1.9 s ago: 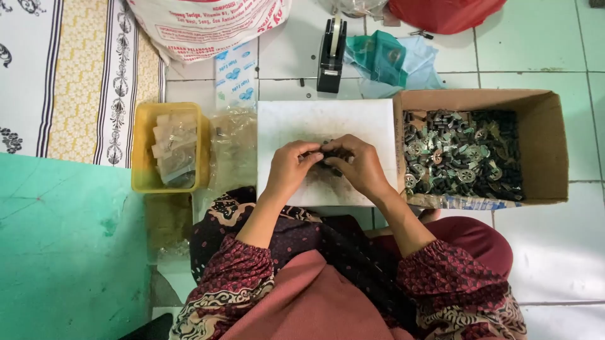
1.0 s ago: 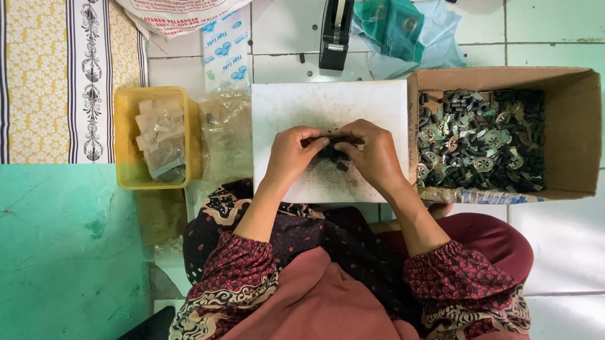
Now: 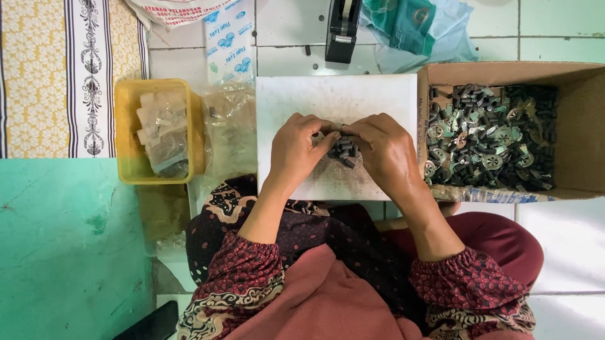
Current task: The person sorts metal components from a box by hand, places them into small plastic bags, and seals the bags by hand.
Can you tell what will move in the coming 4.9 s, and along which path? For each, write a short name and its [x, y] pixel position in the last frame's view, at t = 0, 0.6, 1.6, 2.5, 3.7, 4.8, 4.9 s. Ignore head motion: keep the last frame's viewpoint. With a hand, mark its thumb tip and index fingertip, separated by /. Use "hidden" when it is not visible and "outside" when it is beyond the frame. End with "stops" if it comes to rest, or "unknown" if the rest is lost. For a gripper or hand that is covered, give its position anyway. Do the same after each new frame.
small clear plastic bag: [230, 127] [230, 127] [230, 127] [240, 114] [214, 96] [310, 166] [317, 167]
bunch of small dark cylindrical components: [343, 149] [340, 146] [338, 141] [330, 131] [352, 126] stops
left hand: [337, 134]/[333, 131] [313, 134]/[307, 133] [308, 115]/[307, 99] [221, 114]/[220, 104] [212, 111]/[202, 100] [338, 159]/[320, 144] [319, 153]/[311, 146]
right hand: [351, 137]/[347, 132] [352, 133]/[349, 127] [341, 134]/[339, 118] [317, 144]/[311, 129] [215, 133]/[219, 96] [318, 145]/[332, 141] [325, 145]/[342, 136]

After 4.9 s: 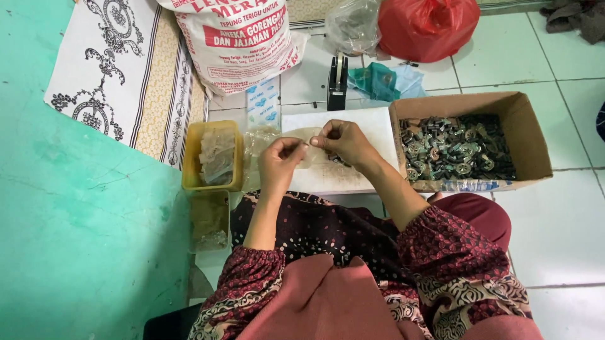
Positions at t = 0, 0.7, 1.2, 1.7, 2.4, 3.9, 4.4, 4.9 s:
small clear plastic bag: [304, 146] [307, 134] [316, 137] [318, 140] [314, 155] [326, 128] [326, 124] [319, 139]
bunch of small dark cylindrical components: [337, 159] [339, 153] [342, 155] [336, 151] [336, 151] [336, 154] [341, 146] [341, 146]
left hand: [307, 147]/[302, 145] [293, 130]/[287, 125] [303, 137]/[301, 125] [310, 134]/[310, 125] [307, 129]/[310, 126] [318, 130]/[323, 131] [313, 126]/[321, 131] [313, 126]/[315, 134]
right hand: [311, 143]/[322, 140] [353, 158]/[342, 147] [355, 157]/[355, 148] [351, 120]/[353, 109] [315, 132]/[312, 127] [340, 160]/[338, 152] [332, 111]/[334, 94] [332, 118]/[319, 119]

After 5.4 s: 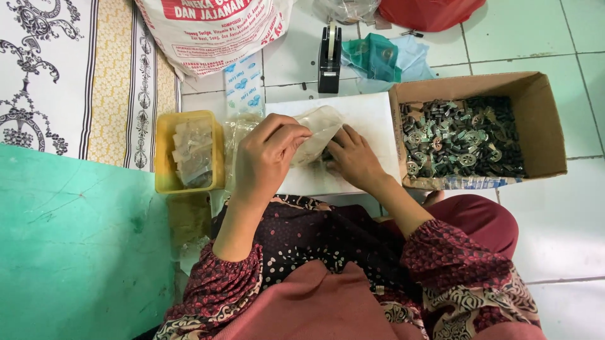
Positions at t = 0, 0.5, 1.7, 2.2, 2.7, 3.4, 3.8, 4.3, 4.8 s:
small clear plastic bag: [318, 130] [318, 131] [318, 153] [312, 134] [316, 136] [309, 154] [302, 130] [306, 129] [312, 132]
bunch of small dark cylindrical components: [328, 154] [331, 152] [333, 158] [333, 158] [334, 153] [327, 151] [327, 151] [330, 152] [344, 141]
left hand: [305, 130]/[308, 135] [305, 131]/[307, 137] [310, 135]/[312, 144] [300, 135]/[303, 141] [303, 136]/[307, 141] [301, 136]/[302, 142] [291, 132]/[292, 137] [296, 130]/[298, 133] [302, 135]/[304, 140]
right hand: [330, 165]/[329, 143] [342, 155]/[338, 149] [323, 128]/[312, 117] [354, 172]/[363, 144] [352, 164]/[343, 158] [318, 133]/[301, 130] [328, 155]/[326, 128] [335, 153]/[327, 148] [352, 128]/[345, 127]

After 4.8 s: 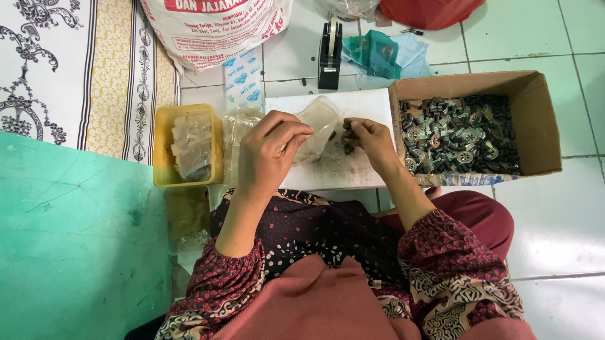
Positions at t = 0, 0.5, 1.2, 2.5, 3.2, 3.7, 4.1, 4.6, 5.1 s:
small clear plastic bag: [318, 124] [328, 134] [308, 117] [329, 141] [320, 123] [322, 124] [324, 123] [321, 123] [319, 124]
bunch of small dark cylindrical components: [348, 135] [342, 101] hidden hidden hidden hidden hidden hidden hidden
right hand: [354, 124]/[347, 123] [342, 103]/[332, 86] [307, 115]/[305, 91] [319, 118]/[314, 101] [355, 149]/[338, 148] [350, 157]/[343, 148] [350, 156]/[344, 149] [350, 150]/[353, 143] [358, 138]/[361, 134]

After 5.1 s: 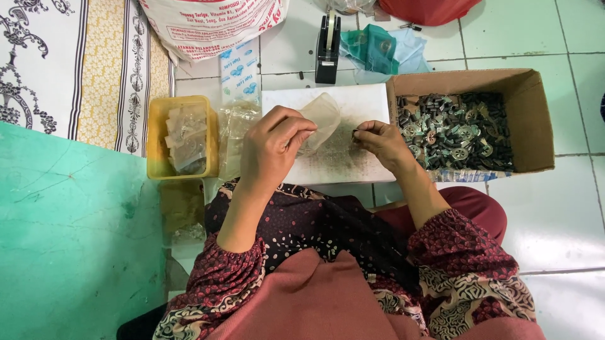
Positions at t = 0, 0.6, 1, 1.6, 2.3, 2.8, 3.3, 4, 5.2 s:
small clear plastic bag: [320, 120] [320, 125] [320, 120] [321, 135] [322, 127] [321, 131] [332, 137] [336, 145] [332, 152]
bunch of small dark cylindrical components: hidden hidden hidden [327, 173] [326, 153] [321, 165] [338, 165] [340, 174] [334, 170]
left hand: [310, 123]/[314, 128] [313, 125]/[316, 131] [309, 126]/[311, 130] [323, 135]/[321, 133] [306, 131]/[288, 102] [321, 140]/[324, 126] [341, 158]/[342, 134] [346, 163]/[340, 140] [317, 140]/[312, 127]
right hand: [356, 136]/[360, 132] [335, 111]/[332, 97] [318, 145]/[330, 59] [340, 111]/[346, 86] [344, 149]/[349, 119] [332, 173]/[325, 158] [342, 107]/[338, 87] [330, 121]/[320, 112] [344, 132]/[343, 122]

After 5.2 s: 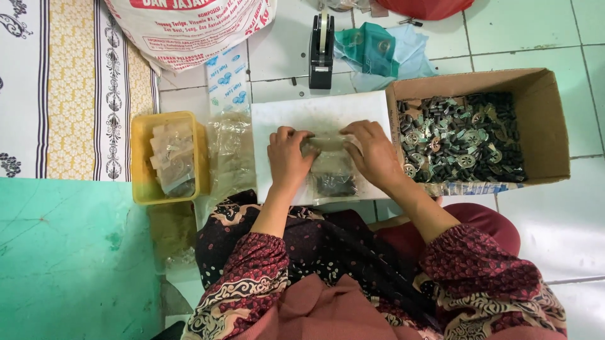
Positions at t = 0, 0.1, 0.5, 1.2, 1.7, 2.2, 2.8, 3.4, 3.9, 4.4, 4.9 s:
bunch of small dark cylindrical components: [334, 185] [335, 185] [337, 183] [335, 181] [333, 175] [334, 173] [329, 168] [341, 169] stops
left hand: [315, 151]/[309, 138] [316, 151]/[310, 143] [320, 155]/[317, 144] [318, 151]/[316, 151] [312, 149]/[310, 142] [316, 148]/[311, 148] [307, 149]/[316, 148] [330, 158]/[331, 154] [332, 164]/[333, 158] stops
right hand: [344, 145]/[342, 133] [342, 148]/[350, 127] [352, 147]/[351, 143] [347, 162]/[346, 149] [353, 145]/[346, 136] [341, 146]/[341, 137] [342, 151]/[340, 149] [324, 83]/[323, 80] [326, 72]/[327, 74] [330, 87]/[346, 80] [335, 95]/[348, 78]

